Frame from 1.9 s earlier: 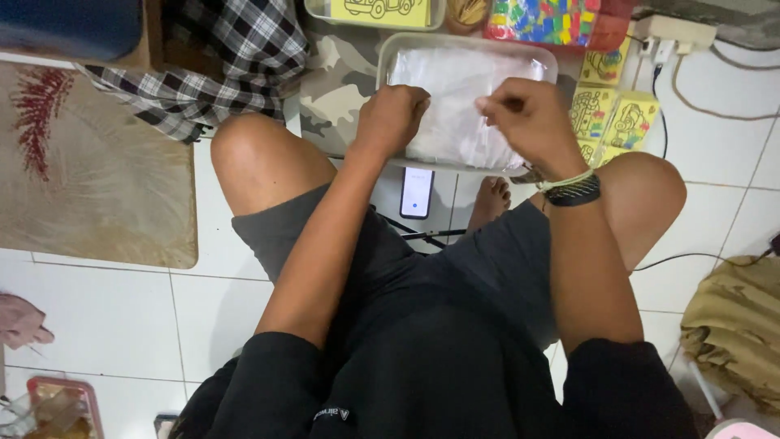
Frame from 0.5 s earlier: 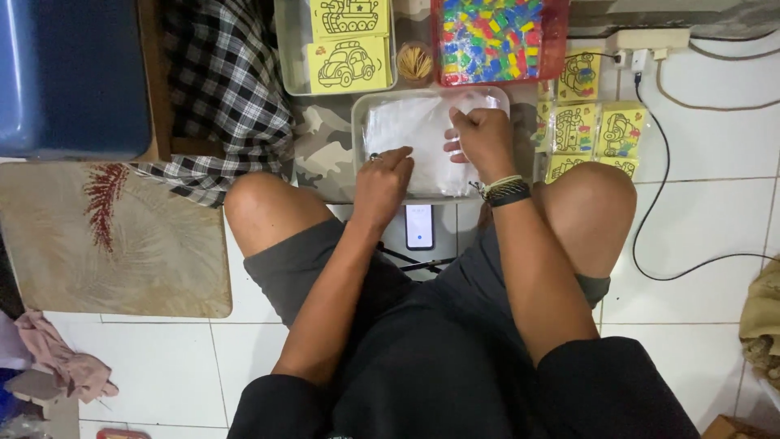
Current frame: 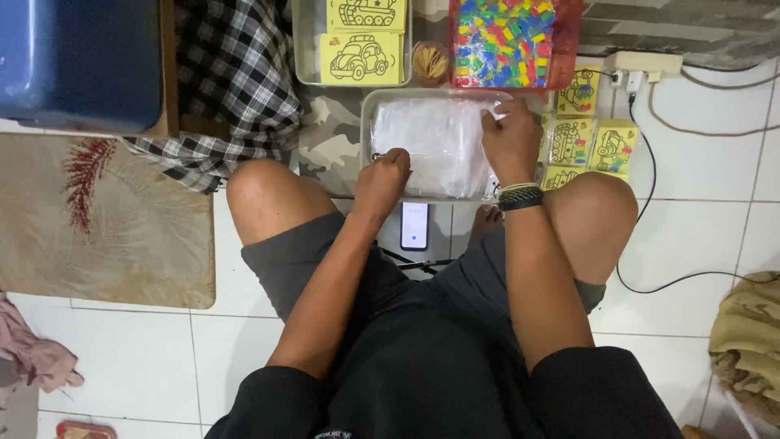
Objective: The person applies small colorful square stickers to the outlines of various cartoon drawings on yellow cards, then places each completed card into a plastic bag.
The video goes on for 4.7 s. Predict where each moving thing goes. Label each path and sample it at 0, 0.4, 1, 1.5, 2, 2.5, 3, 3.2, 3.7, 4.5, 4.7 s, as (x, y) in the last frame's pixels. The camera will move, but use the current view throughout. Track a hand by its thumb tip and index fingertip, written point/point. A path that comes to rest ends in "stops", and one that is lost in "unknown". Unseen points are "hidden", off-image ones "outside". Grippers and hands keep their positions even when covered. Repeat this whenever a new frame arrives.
clear plastic bag: hidden (464, 142) (474, 139) (458, 167) (459, 175) (448, 202) (413, 257) (429, 247) (432, 229) (426, 165) (412, 164)
left hand: (405, 168)/(404, 162) (406, 178)/(411, 174) (391, 145)/(396, 127) (434, 173)/(434, 156) (452, 191)/(459, 167) (443, 195)/(443, 177) (440, 221)/(451, 199) (439, 190)/(444, 163) (438, 205)/(454, 179) (403, 187)/(411, 175) (389, 187)/(396, 177)
right hand: (486, 111)/(498, 111) (461, 141)/(473, 139) (518, 121)/(521, 115) (495, 151)/(509, 123) (485, 152)/(503, 131) (458, 199)/(468, 178) (442, 239)/(439, 229) (442, 221)/(460, 221) (444, 203)/(458, 191) (429, 81)/(427, 67) (390, 42)/(388, 22)

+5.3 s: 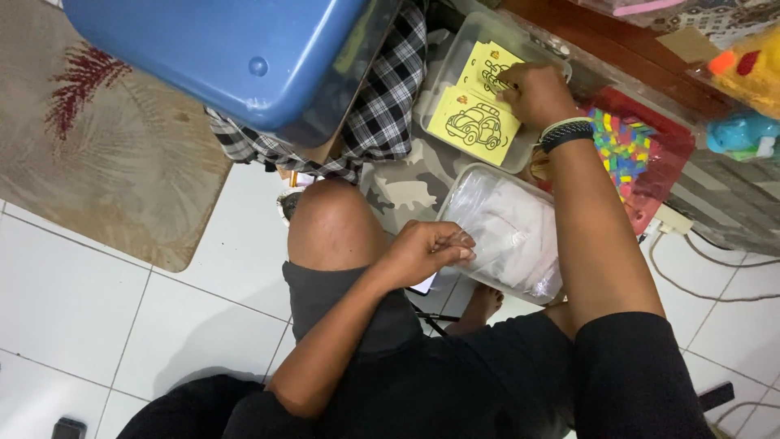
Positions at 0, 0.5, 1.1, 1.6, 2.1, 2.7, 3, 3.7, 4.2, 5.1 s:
yellow card with tank drawing: (497, 76) (561, 98) (634, 262) (657, 287) (635, 300) (579, 305) (570, 319) (571, 331) (531, 342) (493, 278)
clear plastic bag: (490, 244) (489, 240) (526, 280) (530, 327) (530, 332) (512, 323) (515, 328) (522, 345) (520, 342) (489, 278)
left hand: (464, 257)/(468, 249) (461, 246)/(469, 239) (510, 269)/(513, 256) (531, 315)/(537, 303) (532, 319)/(539, 306) (523, 312)/(522, 301) (529, 317)/(528, 307) (536, 337)/(534, 335) (529, 322)/(536, 311) (487, 274)/(490, 257)
right hand: (506, 98)/(503, 76) (574, 115)/(573, 105) (627, 279)/(716, 273) (652, 305)/(724, 300) (634, 310)/(694, 293) (622, 311)/(642, 299) (607, 320)/(626, 313) (613, 312)/(615, 313) (551, 338)/(561, 330) (598, 236)/(596, 233)

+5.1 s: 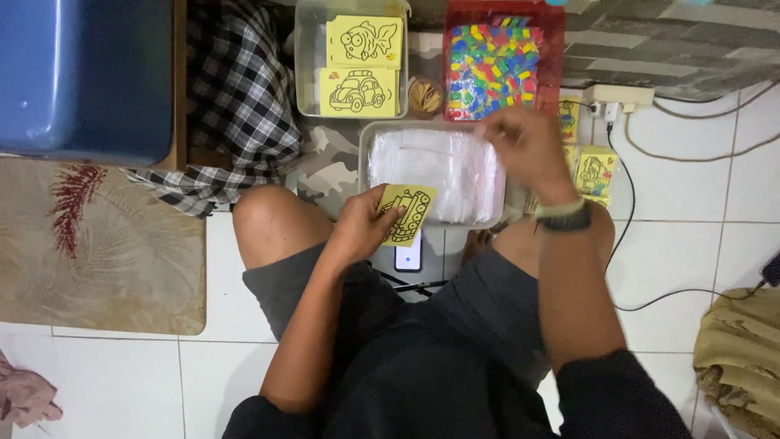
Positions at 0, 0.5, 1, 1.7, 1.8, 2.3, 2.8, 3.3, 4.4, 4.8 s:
yellow card with tank drawing: (402, 215) (397, 212) (401, 207) (416, 210) (409, 213) (410, 218) (411, 224) (374, 199) (379, 196) (392, 191)
clear plastic bag: (405, 217) (400, 213) (403, 209) (418, 215) (410, 217) (416, 219) (410, 228) (378, 201) (381, 198) (394, 193)
strip of colorful squares: hidden hidden (544, 59) (429, 223) (430, 209) (437, 202) (416, 222) (382, 213) (387, 209) (401, 203)
left hand: (398, 213)/(400, 198) (395, 210)/(396, 206) (397, 205)/(397, 199) (400, 219)/(413, 202) (399, 220)/(409, 203) (401, 225)/(414, 208) (405, 227)/(416, 207) (375, 207)/(375, 184) (377, 199)/(378, 186) (391, 194)/(390, 184)
right hand: (486, 134)/(481, 132) (497, 83)/(496, 76) (553, 46)/(558, 42) (449, 215)/(442, 218) (458, 205)/(446, 205) (454, 192)/(448, 191) (438, 209)/(428, 205) (469, 120)/(461, 114) (435, 112)/(428, 104) unknown

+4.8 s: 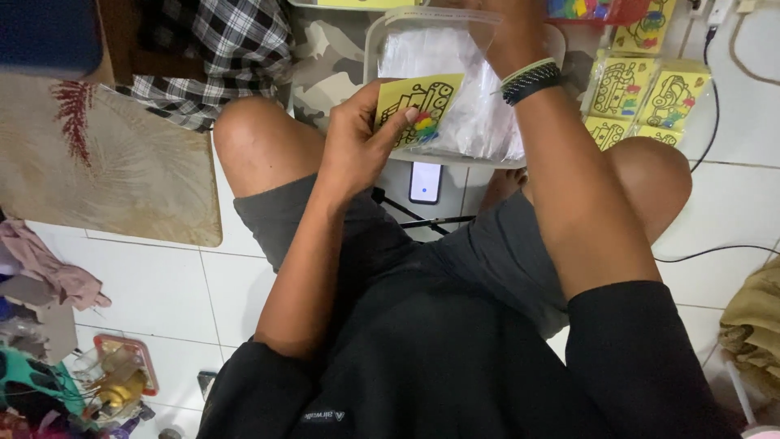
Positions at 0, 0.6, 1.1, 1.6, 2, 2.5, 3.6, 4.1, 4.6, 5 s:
yellow card with tank drawing: (414, 111) (414, 99) (432, 108) (439, 128) (443, 136) (460, 128) (457, 134) (450, 130) (448, 115) (427, 120)
clear plastic bag: (417, 113) (416, 101) (434, 111) (441, 131) (445, 139) (463, 131) (460, 136) (453, 133) (448, 115) (427, 120)
strip of colorful squares: (424, 127) (422, 117) (432, 128) (434, 145) (439, 150) (462, 148) (457, 154) (450, 152) (443, 140) (437, 131)
thin wooden stick: hidden hidden (602, 47) (584, 88) (514, 81) (487, 103) hidden hidden hidden hidden
left hand: (412, 114)/(412, 102) (410, 104)/(411, 89) (424, 114)/(424, 100) (428, 134)/(430, 119) (433, 145)/(442, 127) (455, 133)/(462, 120) (455, 139)/(459, 124) (446, 131)/(445, 128) (437, 126)/(444, 83) (425, 104)/(428, 92)

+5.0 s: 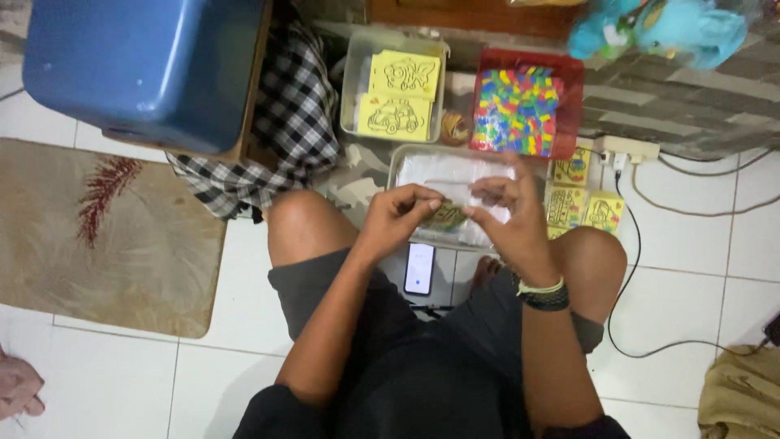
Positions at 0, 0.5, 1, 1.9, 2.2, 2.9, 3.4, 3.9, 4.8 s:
yellow card with tank drawing: (444, 216) (440, 221) (454, 223) (469, 207) (472, 206) (473, 203) (480, 215) (500, 210) (599, 230)
clear plastic bag: (444, 216) (440, 221) (454, 223) (469, 207) (472, 206) (473, 204) (480, 215) (500, 210) (599, 230)
strip of colorful squares: (451, 223) (445, 231) (456, 233) hidden hidden hidden (490, 228) (517, 228) (599, 243)
left hand: (442, 205)/(445, 197) (427, 198)/(433, 187) (446, 209)/(455, 198) (455, 203)/(459, 186) (456, 198)/(459, 189) (453, 199)/(453, 194) (467, 195)/(464, 190) (471, 180)/(473, 170) (447, 230)/(452, 194)
right hand: (466, 205)/(500, 159) (476, 197)/(469, 203) (490, 196)/(484, 200) (494, 206)/(499, 195) (494, 203)/(498, 196) (491, 210)/(496, 200) (510, 206)/(516, 203) (535, 208)/(540, 209) (612, 238)/(616, 237)

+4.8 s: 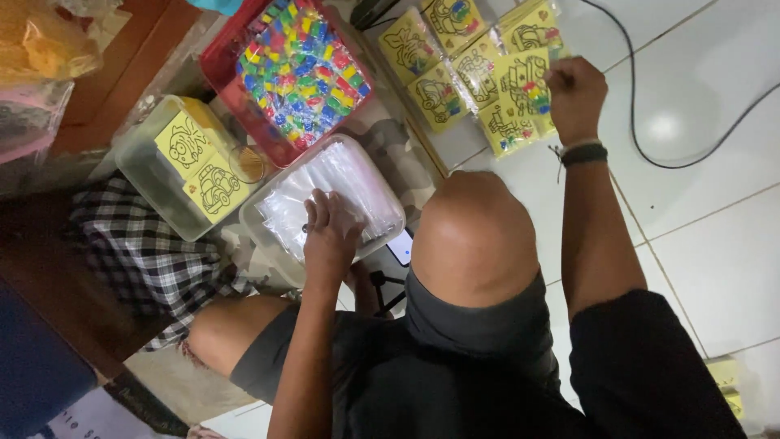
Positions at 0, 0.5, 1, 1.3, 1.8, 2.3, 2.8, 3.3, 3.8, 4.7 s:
yellow card with tank drawing: (526, 83) (536, 42) (531, 48) stops
clear plastic bag: (526, 83) (536, 42) (531, 48) stops
strip of colorful squares: (539, 95) (556, 39) (545, 53) stops
clear plastic bag: hidden hidden hidden hidden hidden hidden (320, 248) (278, 314) (282, 336) (284, 405)
left hand: (361, 228)/(335, 195) (358, 228)/(334, 193) (359, 225)/(332, 195) (359, 223)/(329, 196) (348, 225)/(333, 200) (352, 226)/(351, 213) (279, 257)/(290, 246) (230, 323)/(240, 309) (270, 327)/(263, 312) (280, 344)/(287, 330)
right hand: (551, 75)/(553, 73) (563, 15)/(561, 22) (556, 18)/(567, 5) (488, 110)/(483, 123) (473, 170)/(458, 167) (319, 256)/(317, 242) (332, 222)/(330, 204) (270, 288)/(265, 247) (278, 328)/(248, 306) (268, 401)/(257, 401)

